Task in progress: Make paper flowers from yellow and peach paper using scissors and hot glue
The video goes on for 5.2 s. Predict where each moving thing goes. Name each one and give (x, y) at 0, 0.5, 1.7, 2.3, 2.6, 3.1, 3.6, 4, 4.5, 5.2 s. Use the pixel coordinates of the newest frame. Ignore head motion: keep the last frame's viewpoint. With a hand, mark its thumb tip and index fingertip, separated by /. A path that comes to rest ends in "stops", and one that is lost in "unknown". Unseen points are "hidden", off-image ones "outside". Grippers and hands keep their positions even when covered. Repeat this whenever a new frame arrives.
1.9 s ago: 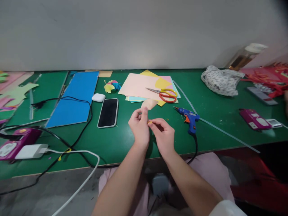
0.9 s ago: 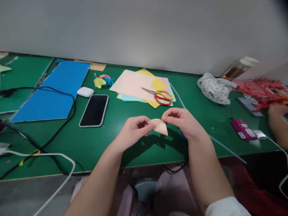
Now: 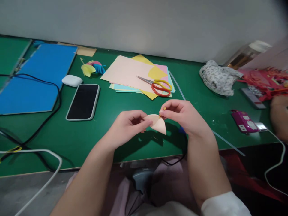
peach folded paper piece: (158, 124) (158, 124) (158, 124) (158, 124) (158, 124) (158, 123) (157, 123) (158, 124) (140, 102) (139, 101)
thin yellow paper strip: (162, 112) (162, 113) (161, 113) (160, 114) (160, 114) (160, 113) (160, 113) (160, 113) (136, 94) (137, 95)
left hand: (152, 122)/(149, 126) (153, 122)/(150, 126) (153, 122)/(150, 126) (153, 122)/(149, 126) (153, 122)/(149, 127) (154, 122)/(149, 127) (153, 121)/(149, 126) (154, 122)/(149, 127) (135, 104)/(134, 109) (136, 105)/(136, 109)
right hand: (160, 114)/(162, 114) (159, 113)/(161, 115) (160, 114)/(163, 116) (160, 116)/(160, 118) (160, 116)/(160, 118) (160, 116)/(160, 118) (161, 114)/(160, 116) (160, 115)/(159, 117) (159, 115)/(158, 113) (153, 120)/(153, 122)

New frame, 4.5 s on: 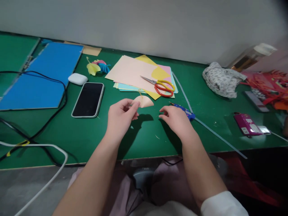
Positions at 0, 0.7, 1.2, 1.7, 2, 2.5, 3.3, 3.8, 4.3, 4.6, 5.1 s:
peach folded paper piece: (144, 101) (143, 101) (150, 103) (139, 96) (139, 97) (140, 97) (156, 108) stops
thin yellow paper strip: (140, 94) (142, 95) (152, 100) hidden hidden hidden (157, 102) (158, 102) stops
thin yellow paper strip: hidden hidden hidden (135, 118) (134, 119) (140, 118) (171, 101) (166, 102) stops
left hand: (139, 103)/(138, 108) (141, 104)/(139, 108) (148, 109)/(146, 108) (135, 99)/(135, 105) (135, 98)/(135, 105) (136, 99)/(136, 105) (152, 111)/(151, 114) (153, 112)/(151, 115) stops
right hand: (161, 115)/(161, 113) (155, 119)/(155, 122) (150, 123)/(151, 127) (143, 118)/(143, 117) (132, 121)/(134, 120) (137, 118)/(136, 118) (168, 101)/(168, 102) (163, 103)/(163, 105) stops

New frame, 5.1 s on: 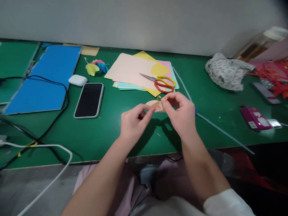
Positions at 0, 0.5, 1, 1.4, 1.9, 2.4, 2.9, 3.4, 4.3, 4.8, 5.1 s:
peach folded paper piece: (155, 106) (155, 106) (155, 106) (155, 106) (155, 105) (154, 105) (154, 105) (152, 105) (153, 104) (150, 102) (149, 101)
thin yellow paper strip: (158, 100) (158, 99) (158, 100) (158, 99) (159, 99) (158, 99) (159, 99) (157, 98) (157, 99) (151, 96) (150, 96)
thin yellow paper strip: (165, 99) (164, 99) (164, 100) (164, 98) (162, 97) (163, 98) (164, 97) (161, 96) (161, 96) (154, 94) (153, 94)
left hand: (153, 110)/(151, 113) (153, 110)/(151, 113) (153, 111)/(152, 112) (152, 110)/(151, 112) (153, 111)/(151, 111) (153, 111)/(152, 112) (152, 110)/(150, 111) (151, 109)/(150, 111) (151, 109)/(149, 110) (146, 107)/(145, 110) (146, 107)/(144, 109)
right hand: (164, 100)/(164, 102) (162, 101)/(162, 102) (162, 102)/(163, 103) (163, 100)/(163, 102) (161, 102)/(162, 102) (161, 101)/(162, 102) (162, 101)/(163, 101) (160, 102)/(161, 102) (163, 100)/(161, 100) (165, 98)/(165, 98) (165, 99)/(173, 94)

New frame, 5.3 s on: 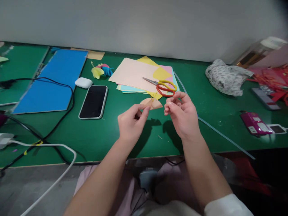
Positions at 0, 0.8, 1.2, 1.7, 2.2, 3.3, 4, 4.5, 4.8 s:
peach folded paper piece: (151, 104) (153, 105) (154, 108) stops
thin yellow paper strip: (152, 99) (155, 101) (160, 103) (161, 104) (159, 105) (162, 106) hidden hidden hidden
thin yellow paper strip: (155, 98) (158, 99) (164, 101) (164, 103) stops
left hand: (148, 109)/(146, 111) (150, 110)/(148, 111) (154, 114)/(152, 114) (156, 116)/(153, 115) (155, 114)/(153, 115) (157, 116)/(154, 115) (156, 116)/(154, 116) (155, 115)/(154, 112) (155, 114)/(153, 113)
right hand: (168, 104)/(175, 98) (166, 103)/(164, 104) (163, 107)/(163, 108) (164, 108)/(164, 110) (162, 108)/(162, 110) (165, 109)/(164, 111) (164, 109)/(165, 111) (164, 109)/(164, 110) (163, 107)/(162, 109)

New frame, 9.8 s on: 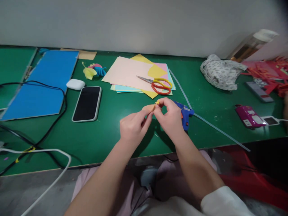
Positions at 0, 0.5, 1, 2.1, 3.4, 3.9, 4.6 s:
thin yellow paper strip: (154, 103) (153, 103) hidden hidden (149, 100) (148, 99) (154, 104)
thin yellow paper strip: (158, 103) (155, 102) (156, 102) (156, 102) (152, 100) (152, 99) (157, 102)
left hand: (151, 115)/(149, 114) (149, 112)/(147, 112) (150, 113)/(148, 113) (151, 114)/(149, 114) (146, 111)/(145, 113) (146, 109)/(145, 112) (149, 112)/(147, 114)

